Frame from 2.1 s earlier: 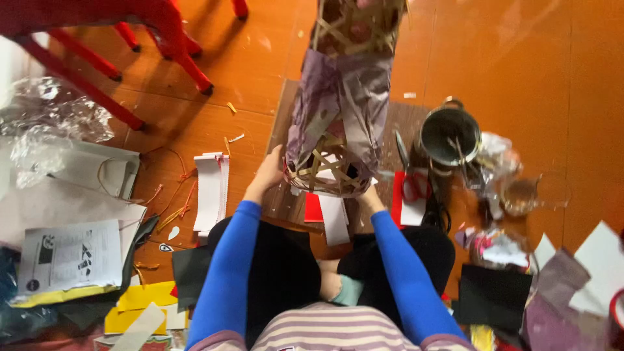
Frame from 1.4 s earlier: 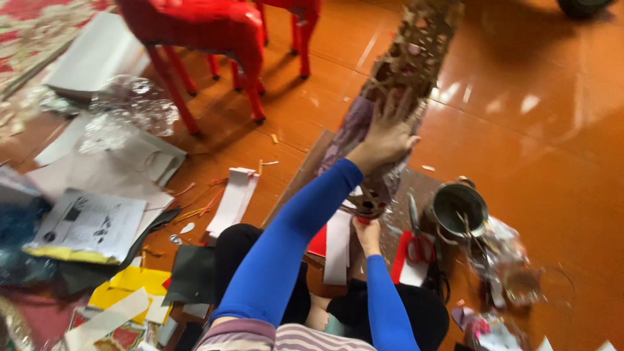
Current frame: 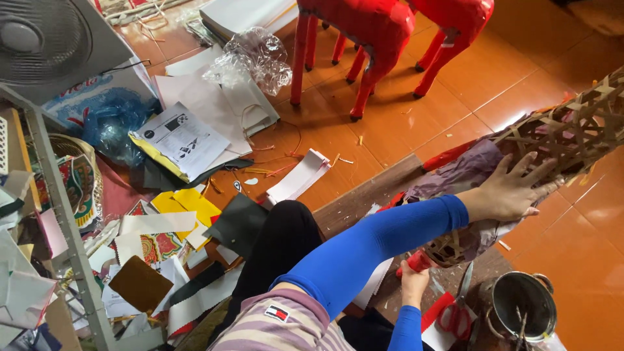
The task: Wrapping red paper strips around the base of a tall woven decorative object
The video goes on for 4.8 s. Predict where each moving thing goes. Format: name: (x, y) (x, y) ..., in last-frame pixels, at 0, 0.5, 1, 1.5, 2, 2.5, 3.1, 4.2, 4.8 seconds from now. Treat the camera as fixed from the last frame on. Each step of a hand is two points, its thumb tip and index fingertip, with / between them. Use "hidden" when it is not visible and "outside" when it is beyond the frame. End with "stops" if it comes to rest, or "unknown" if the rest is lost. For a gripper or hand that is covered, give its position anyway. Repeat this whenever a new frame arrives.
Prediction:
woven bamboo horse frame with purple paper: (507, 166) (506, 172) (506, 179) (489, 197) (489, 197) (489, 197) (484, 177) (493, 184) (489, 178)
left hand: (539, 215)/(562, 182) (550, 219)/(566, 186) (377, 187)/(380, 170) (346, 235)/(348, 232) (358, 235)/(361, 230) (359, 228)/(362, 215) (381, 226)/(388, 204) (371, 228)/(379, 192) (382, 198)/(394, 179)
right hand: (403, 260)/(410, 259) (407, 257)/(412, 255) (402, 257)/(412, 255) (382, 312)/(412, 305) (368, 308)/(377, 311) (427, 298)/(432, 277) (449, 205)/(442, 171) (459, 219)/(443, 172) (522, 219)/(548, 204)

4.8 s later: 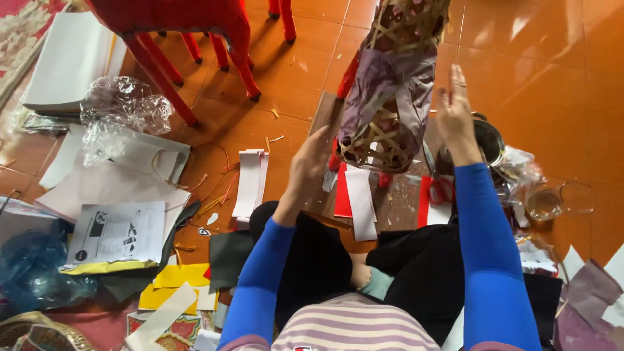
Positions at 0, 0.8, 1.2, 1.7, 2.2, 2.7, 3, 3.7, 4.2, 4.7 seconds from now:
left hand: (330, 151)/(327, 128) (360, 137)/(353, 103) (414, 132)/(409, 100) (412, 130)/(404, 101) (412, 132)/(404, 103) (412, 132)/(405, 102) (414, 133)/(406, 103) (316, 119)/(311, 107) (331, 152)/(336, 133) (332, 149)/(337, 130)
right hand: (438, 88)/(447, 62) (435, 155)/(434, 149) (410, 178)/(415, 164) (413, 156)/(414, 155) (411, 155)/(412, 154) (411, 151)/(412, 151) (400, 150)/(407, 131) (431, 163)/(426, 153) (417, 155)/(415, 137) (423, 138)/(418, 122)

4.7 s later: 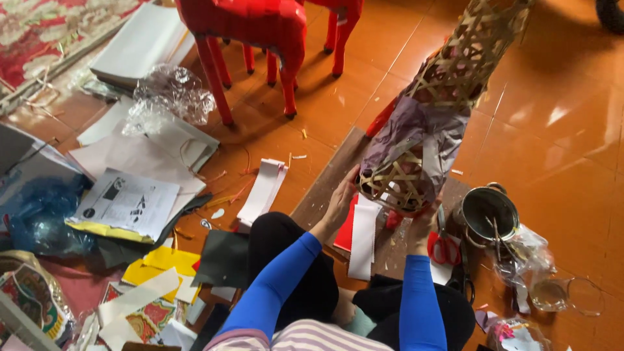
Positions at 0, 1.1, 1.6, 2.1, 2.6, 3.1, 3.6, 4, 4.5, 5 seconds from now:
woven bamboo horse frame with purple paper: (427, 122) (416, 146) (412, 151) (426, 148) stops
red paper strip with white back: (364, 239) (364, 239) (364, 239) (361, 240) (362, 242) (358, 248) (360, 250) (360, 253) (357, 251) (356, 249)
thin glue brush: (496, 237) (496, 237) (496, 237) (496, 237) (496, 237) (498, 240) (513, 236) (474, 239) (475, 232) (461, 235)
left hand: (350, 183)/(360, 167) (349, 186)/(356, 171) (346, 174)/(354, 165) (355, 244)/(352, 241) (348, 282)/(352, 274) (349, 263)/(352, 259) (347, 266)/(357, 256) (356, 260)/(357, 246) (352, 258)/(351, 246) (354, 261)/(352, 245)
right hand: (441, 197)/(440, 180) (432, 211)/(418, 195) (427, 202)/(430, 185) (360, 272)/(359, 261) (355, 279)/(351, 271) (477, 256)/(497, 259) (508, 261)/(514, 255) (463, 261)/(468, 254) (470, 263)/(466, 254) (464, 263)/(462, 252)

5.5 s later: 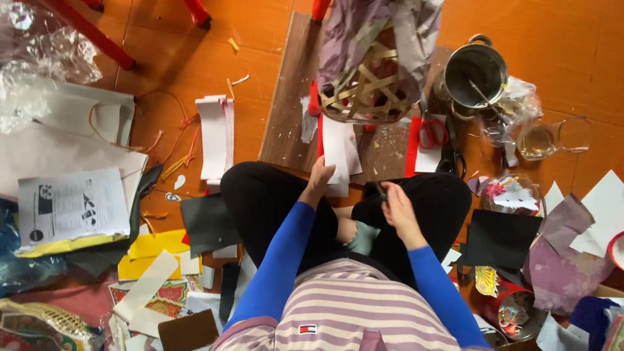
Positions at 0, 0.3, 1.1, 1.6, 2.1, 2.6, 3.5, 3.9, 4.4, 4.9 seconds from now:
woven bamboo horse frame with purple paper: (380, 34) (380, 34) (380, 34) (380, 34) (380, 34) (380, 34) (380, 34) (380, 34) outside outside
red paper strip with white back: (335, 152) (336, 152) (336, 147) (336, 154) (337, 155) (338, 155) (343, 172) (358, 120) (370, 90) (371, 48)
thin glue brush: (380, 190) (345, 141) (345, 191) (346, 139) (350, 147) (453, 143) (480, 105) stops
left hand: (337, 164)/(333, 152) (337, 171)/(335, 158) (338, 162)/(333, 158) (343, 169)/(341, 162) (345, 173)/(338, 160) (334, 155)/(338, 149) (330, 171)/(331, 159) (297, 117)/(299, 112) (298, 56)/(306, 53) (298, 3)/(306, 11)
right hand: (392, 187)/(384, 180) (360, 161)/(354, 151) (367, 220)/(359, 207) (356, 163)/(349, 149) (355, 160)/(351, 152) (454, 177)/(454, 167) (373, 176)/(367, 174) (414, 122)/(410, 119) (431, 72)/(417, 76) (438, 35)/(423, 44)

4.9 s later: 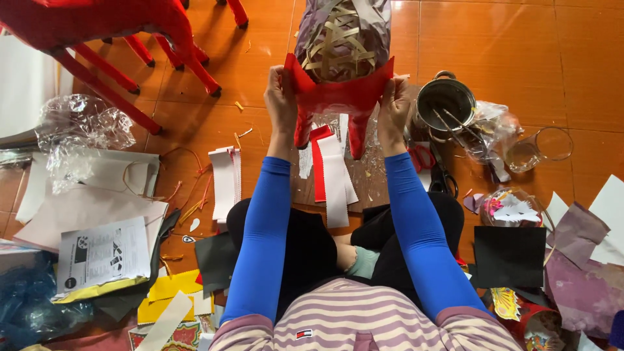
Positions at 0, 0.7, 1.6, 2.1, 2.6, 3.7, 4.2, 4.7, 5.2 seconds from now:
woven bamboo horse frame with purple paper: (343, 39) (336, 66) (334, 98) (337, 104) stops
red paper strip with white back: (338, 95) (336, 149) (332, 157) (286, 154) stops
red paper strip with white back: (334, 190) (334, 190) (334, 190) (342, 202) (343, 196) (342, 191) (327, 194) (318, 196) (330, 198)
thin glue brush: (448, 125) (448, 125) (448, 125) (448, 125) (448, 125) (430, 132) (382, 215) (330, 184) (355, 236)
left hand: (283, 71)/(290, 76) (281, 112)/(293, 102) (283, 109)/(287, 96) (314, 195)/(311, 191) (341, 223)/(344, 208) (338, 198)/(338, 197) (332, 200)/(332, 196) (328, 205)/(330, 200) (341, 219)/(332, 208)
right hand: (392, 78)/(383, 87) (374, 137)/(378, 120) (384, 119)/(387, 93) (337, 231)/(338, 214) (337, 222)/(335, 212) (427, 156)/(422, 152) (394, 215)/(388, 210) (344, 200)/(339, 190) (368, 249)/(362, 242)

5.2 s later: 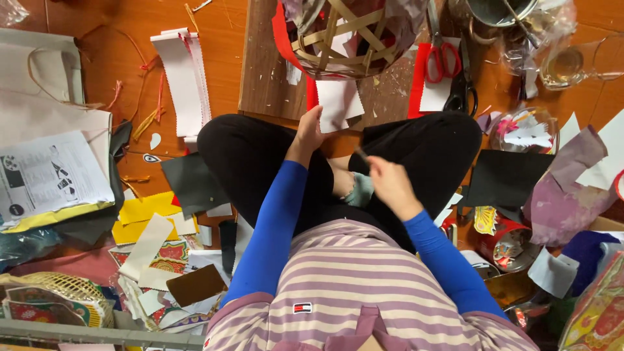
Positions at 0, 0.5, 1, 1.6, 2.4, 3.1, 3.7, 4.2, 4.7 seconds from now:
woven bamboo horse frame with purple paper: (349, 24) (349, 24) (349, 24) (349, 24) (349, 24) outside outside outside outside
red paper strip with white back: (332, 105) (335, 108) (334, 108) (328, 104) (356, 116) (358, 84) (368, 78) (357, 85) (355, 82)
thin glue brush: (363, 156) (354, 90) (349, 88) (356, 115) (365, 136) stops
left hand: (339, 128)/(330, 114) (328, 100)/(323, 105) (325, 100)/(325, 100) (322, 104)/(323, 98) (300, 110)/(296, 107) (260, 12)/(271, 13) (276, 5)/outside (262, 4)/outside outside
right hand: (374, 168)/(366, 159) (365, 117)/(357, 100) (351, 104)/(344, 84) (368, 143)/(367, 133) (406, 99)/(411, 97) (430, 30)/(413, 33) (435, 23)/(401, 22) (441, 25)/outside outside

